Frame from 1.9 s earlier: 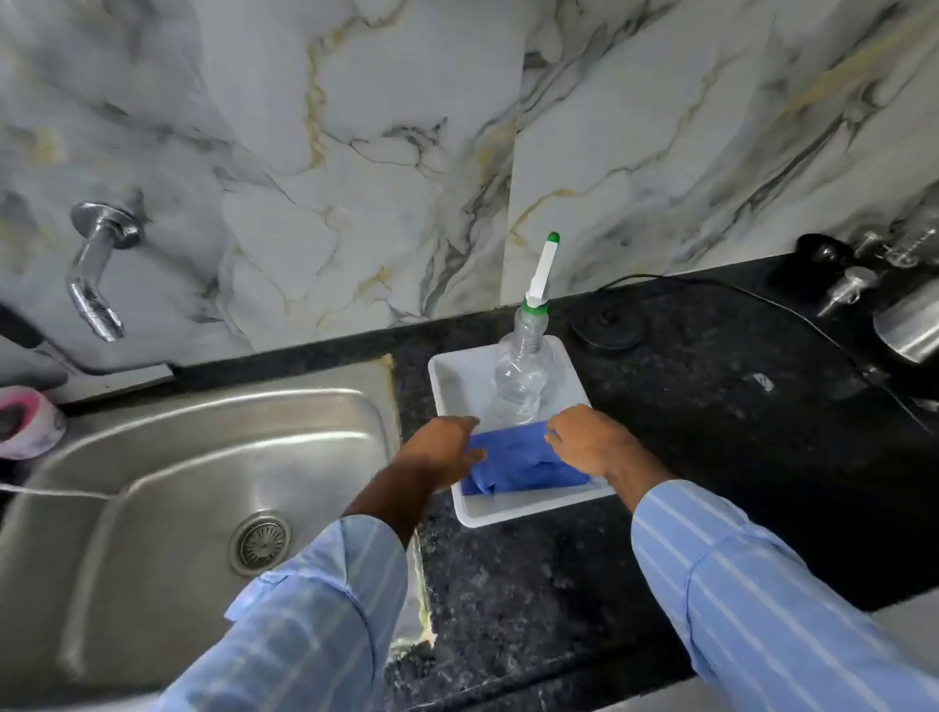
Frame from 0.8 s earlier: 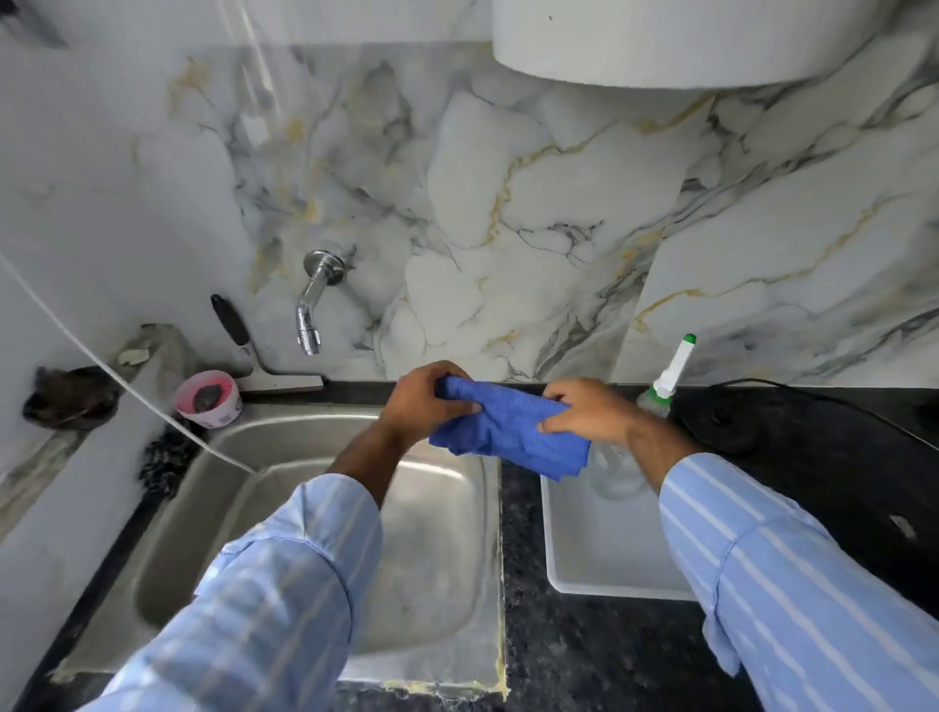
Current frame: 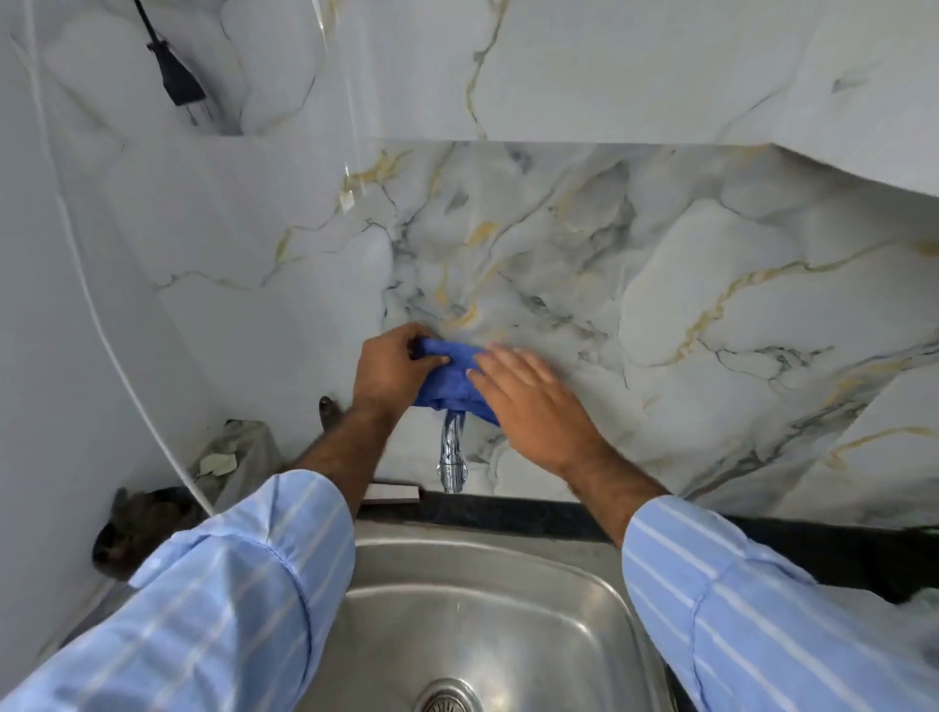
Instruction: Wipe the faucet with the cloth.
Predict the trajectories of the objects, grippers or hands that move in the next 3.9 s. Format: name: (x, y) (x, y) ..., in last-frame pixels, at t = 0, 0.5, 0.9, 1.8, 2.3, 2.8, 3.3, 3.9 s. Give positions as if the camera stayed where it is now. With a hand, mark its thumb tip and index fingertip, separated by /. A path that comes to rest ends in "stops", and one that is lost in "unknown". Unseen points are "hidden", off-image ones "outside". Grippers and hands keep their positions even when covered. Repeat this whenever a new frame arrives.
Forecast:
blue cloth: (455, 379) (448, 369) (469, 374) (433, 374) (447, 395) (437, 429) (432, 440) (436, 477)
left hand: (439, 360)/(431, 352) (447, 292)/(450, 239) (449, 294)/(450, 238) stops
right hand: (497, 398)/(482, 364) (491, 410)/(466, 360) (498, 435)/(486, 382) (450, 403)/(440, 384) (459, 377)/(463, 392) (441, 392)/(437, 416) (427, 411)/(437, 422) (423, 465)/(427, 467)

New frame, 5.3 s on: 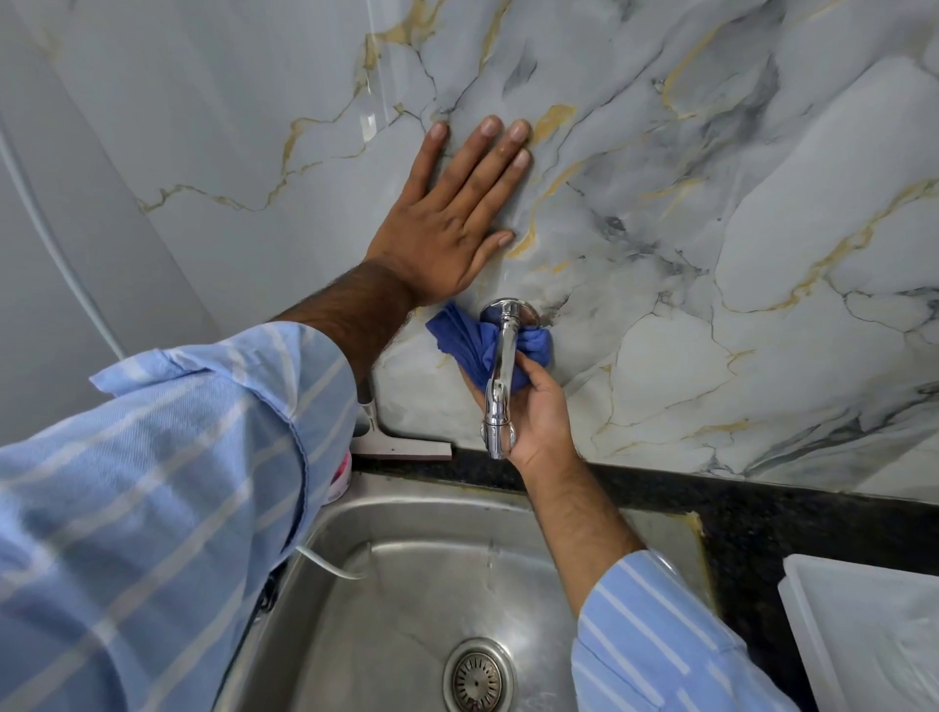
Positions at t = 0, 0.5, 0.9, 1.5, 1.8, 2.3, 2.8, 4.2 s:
blue cloth: (484, 346) (530, 326) (456, 395) (517, 337) (454, 369) (488, 331) (509, 351) (619, 531)
left hand: (504, 220)/(504, 140) (502, 220)/(503, 141) (498, 220)/(503, 142) (493, 218)/(503, 142) (493, 218)/(501, 141) (493, 218)/(503, 143) (495, 221)/(503, 143) (623, 504)/(601, 497)
right hand: (508, 356)/(490, 341) (541, 354)/(523, 325) (473, 381)/(490, 377) (544, 356)/(522, 342) (471, 357)/(499, 357) (509, 353)/(502, 353) (529, 348)/(502, 340) (631, 533)/(636, 405)

